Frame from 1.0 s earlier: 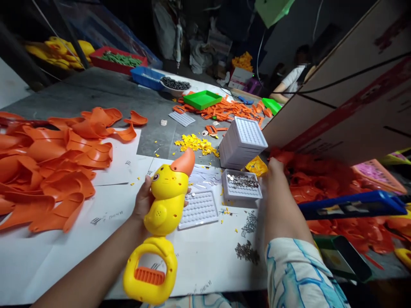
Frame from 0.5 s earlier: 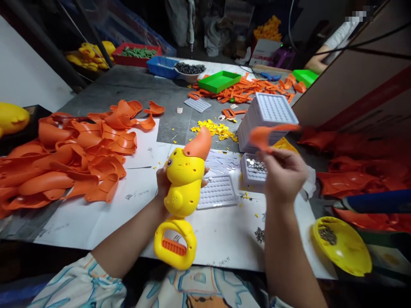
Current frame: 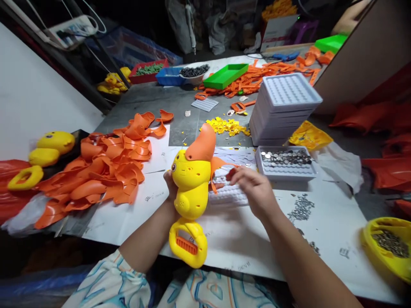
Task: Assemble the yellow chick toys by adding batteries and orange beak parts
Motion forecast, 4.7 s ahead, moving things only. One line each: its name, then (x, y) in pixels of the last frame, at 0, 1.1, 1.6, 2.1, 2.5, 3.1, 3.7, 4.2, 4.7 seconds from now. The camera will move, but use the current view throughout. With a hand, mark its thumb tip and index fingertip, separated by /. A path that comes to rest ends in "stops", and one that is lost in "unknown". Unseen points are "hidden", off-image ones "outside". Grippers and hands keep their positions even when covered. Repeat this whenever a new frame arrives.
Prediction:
yellow chick toy with handle: (191, 201) (215, 221) (214, 220) (178, 180) (180, 180) (186, 181) (213, 220) (192, 191) (190, 186)
orange beak piece: (220, 169) (249, 167) (226, 150) (208, 136) (211, 139) (214, 143) (220, 146) (226, 149) (220, 147)
white button battery tray: (228, 195) hidden hidden (222, 189) (212, 204) (219, 210) stops
small yellow battery cover: hidden hidden hidden (196, 151) (197, 151) (204, 157) (235, 195) (262, 228) (243, 194)
left hand: (170, 168)/(205, 166) (226, 200)/(223, 169) (229, 212)/(225, 173) (166, 148)/(193, 150) (172, 149)/(200, 151) (181, 158)/(201, 159) (232, 229)/(230, 179) (189, 164)/(210, 164) (183, 159)/(212, 165)
right hand: (235, 178)/(228, 182) (243, 173)/(246, 161) (245, 168)/(251, 160) (235, 180)/(231, 173) (232, 191)/(222, 186) (231, 188)/(223, 184) (250, 180)/(269, 148) (258, 226)/(264, 219) (242, 197)/(240, 192)

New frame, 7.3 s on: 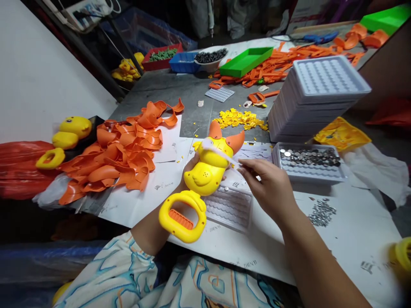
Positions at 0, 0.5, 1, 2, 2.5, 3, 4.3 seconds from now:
yellow chick toy with handle: (204, 177) (208, 182) (209, 181) (216, 192) (220, 198) (221, 201) (215, 196)
orange beak piece: (236, 141) (242, 145) (242, 143) (250, 150) (251, 153) (253, 153) (248, 146)
white plastic pull strip: (222, 153) (225, 157) (233, 160) (294, 172) (296, 185) (293, 185) (272, 177)
left hand: (199, 150)/(224, 158) (205, 153)/(228, 162) (203, 155)/(228, 160) (217, 164)/(225, 160) (224, 172)/(220, 164) (225, 174)/(222, 162) (217, 171)/(219, 159)
right hand: (242, 168)/(238, 164) (247, 167)/(241, 158) (250, 164)/(250, 163) (254, 168)/(257, 167) (260, 173)/(260, 175) (259, 179)/(263, 182) (246, 175)/(248, 174)

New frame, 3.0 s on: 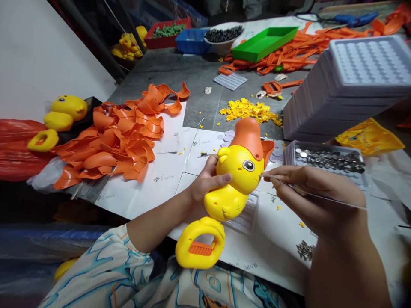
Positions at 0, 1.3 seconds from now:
white plastic pull strip: (315, 193) (289, 182)
left hand: (234, 174)/(228, 158) (225, 170)/(226, 156)
right hand: (272, 182)/(276, 186) (256, 176)/(260, 176)

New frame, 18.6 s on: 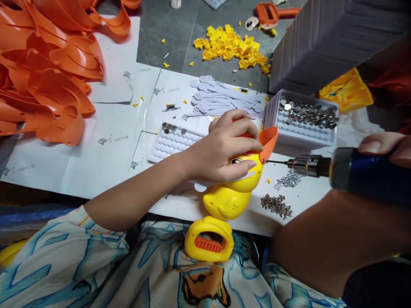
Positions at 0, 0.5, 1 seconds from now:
orange beak piece: (268, 142) (267, 143) (258, 143)
white plastic pull strip: (202, 186) (204, 189) (199, 175)
left hand: (250, 164)/(262, 159) (251, 166)/(265, 150) (266, 156)/(236, 155)

